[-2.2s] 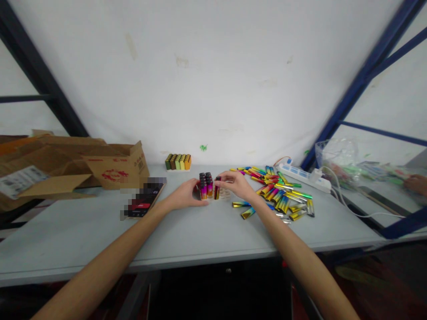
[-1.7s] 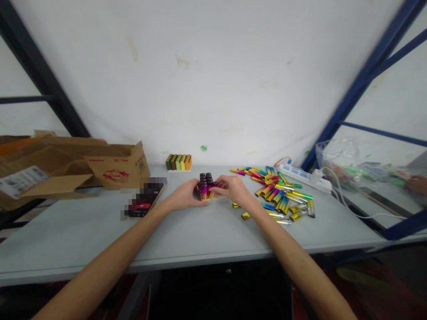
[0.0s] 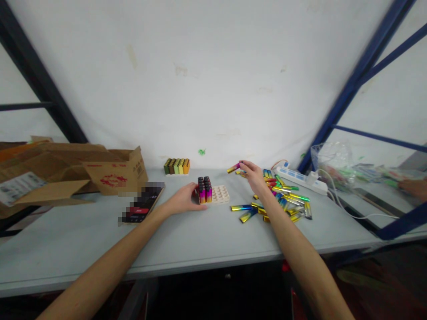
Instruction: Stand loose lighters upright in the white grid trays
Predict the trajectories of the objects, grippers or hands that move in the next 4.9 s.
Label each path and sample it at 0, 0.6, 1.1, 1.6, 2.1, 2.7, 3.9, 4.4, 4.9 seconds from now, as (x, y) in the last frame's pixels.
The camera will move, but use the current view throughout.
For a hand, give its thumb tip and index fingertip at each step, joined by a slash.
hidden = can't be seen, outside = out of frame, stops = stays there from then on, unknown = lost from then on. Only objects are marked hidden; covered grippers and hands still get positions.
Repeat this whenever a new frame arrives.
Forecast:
magenta and gold lighter: (234, 168) (236, 171) (236, 176) (228, 176) (219, 188) (215, 185) (213, 182) stops
magenta and gold lighter: hidden hidden hidden hidden hidden hidden hidden (244, 178) (232, 173)
right hand: (240, 165)/(240, 163) (233, 167)/(232, 175) (230, 174)/(234, 182) (223, 177)/(222, 180) (219, 186)/(218, 183) (215, 184)/(214, 181) unknown

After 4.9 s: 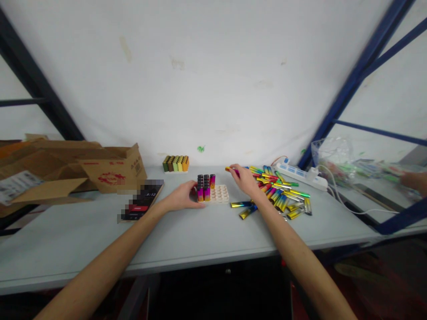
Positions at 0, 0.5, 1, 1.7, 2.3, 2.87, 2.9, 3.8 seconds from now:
magenta and gold lighter: (232, 170) (229, 176) (231, 173) (232, 176) (223, 176) (216, 182) (216, 182) (213, 182)
right hand: (230, 170)/(229, 169) (224, 171)/(225, 177) (225, 169)/(232, 181) (230, 170)/(232, 181) (222, 172)/(219, 173) (212, 180)/(219, 183) (211, 180)/(219, 182) (219, 180)/(215, 181)

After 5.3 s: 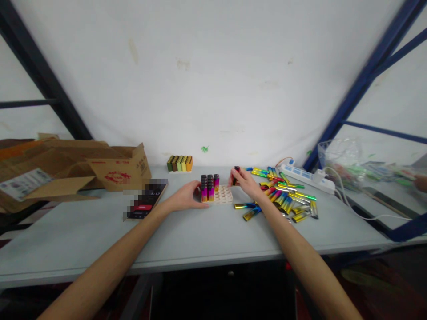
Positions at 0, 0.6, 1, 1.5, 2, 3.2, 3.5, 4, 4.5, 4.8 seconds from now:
red and gold lighter: (236, 176) (241, 174) (239, 174) (225, 183) (219, 187) stops
red and gold lighter: hidden hidden hidden hidden hidden (249, 177) (239, 176) (239, 180) (241, 174) (241, 175)
right hand: (231, 169)/(230, 177) (233, 171)/(241, 180) (231, 172)/(238, 180) (221, 180)/(222, 180) (217, 183)/(219, 185) (248, 181)/(249, 179) (237, 175)/(238, 175) (233, 172)/(234, 180) (235, 173)/(243, 181) (234, 174)/(241, 182)

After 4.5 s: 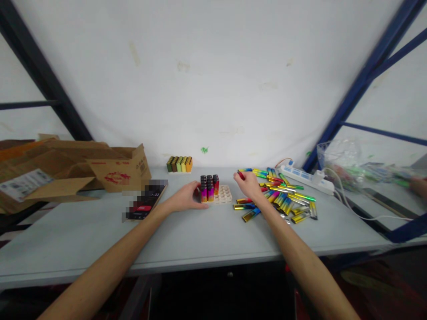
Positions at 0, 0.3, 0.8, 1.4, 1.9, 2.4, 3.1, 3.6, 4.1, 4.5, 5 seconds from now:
red and gold lighter: (241, 175) (240, 176) (235, 178) (235, 179) (225, 186) (218, 189) stops
red and gold lighter: hidden hidden hidden hidden hidden hidden hidden (257, 186) (244, 171) (244, 178) (242, 177)
right hand: (234, 174)/(242, 182) (233, 175)/(240, 183) (226, 176)/(234, 184) (227, 177)/(233, 184) (223, 179)/(222, 181) (218, 189)/(218, 189) (227, 191)/(228, 192) (257, 192)/(256, 190) (243, 172)/(241, 170) (238, 172)/(241, 178) (233, 173)/(243, 183)

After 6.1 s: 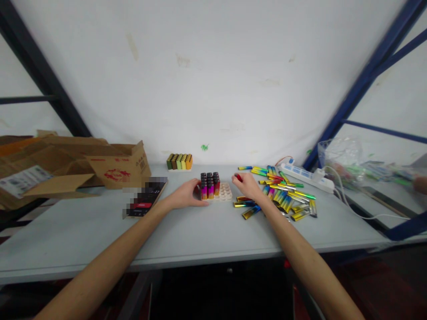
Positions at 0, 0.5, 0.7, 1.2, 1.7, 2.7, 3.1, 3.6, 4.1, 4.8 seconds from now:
red and gold lighter: (238, 178) (236, 175) (233, 179) (220, 189) (219, 189) stops
magenta and gold lighter: hidden hidden hidden hidden hidden hidden (270, 190) (250, 170) (236, 176) (238, 178)
right hand: (232, 178)/(239, 185) (229, 176)/(231, 175) (227, 178)/(229, 177) (218, 188)/(221, 186) (217, 191)/(222, 190) (264, 187)/(268, 189) (267, 191)/(272, 192) (248, 167)/(248, 170) (229, 171)/(234, 183) (230, 174)/(237, 183)

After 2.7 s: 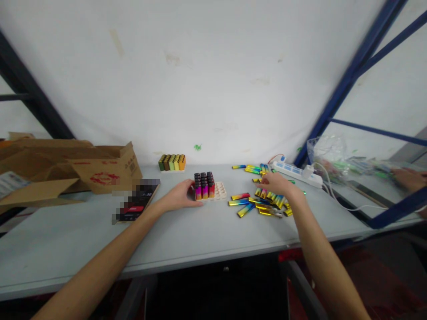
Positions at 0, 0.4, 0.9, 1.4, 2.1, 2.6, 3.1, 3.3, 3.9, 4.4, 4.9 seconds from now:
magenta and gold lighter: hidden (264, 187) (244, 169) (230, 175) (232, 177) (222, 176) (216, 179) stops
red and gold lighter: (240, 196) (240, 196) (240, 196) (240, 196) (240, 196) (240, 196) (240, 196) (240, 196) (240, 196) (236, 192) (230, 188)
right hand: (257, 185)/(261, 187) (261, 189)/(265, 189) (241, 166)/(241, 169) (222, 171)/(229, 182) (224, 174)/(231, 182) (219, 175)/(219, 173) (214, 180)/(214, 177) (215, 184)/(217, 184) (229, 178)/(225, 175) (242, 196)/(242, 191) (237, 184)/(237, 180)

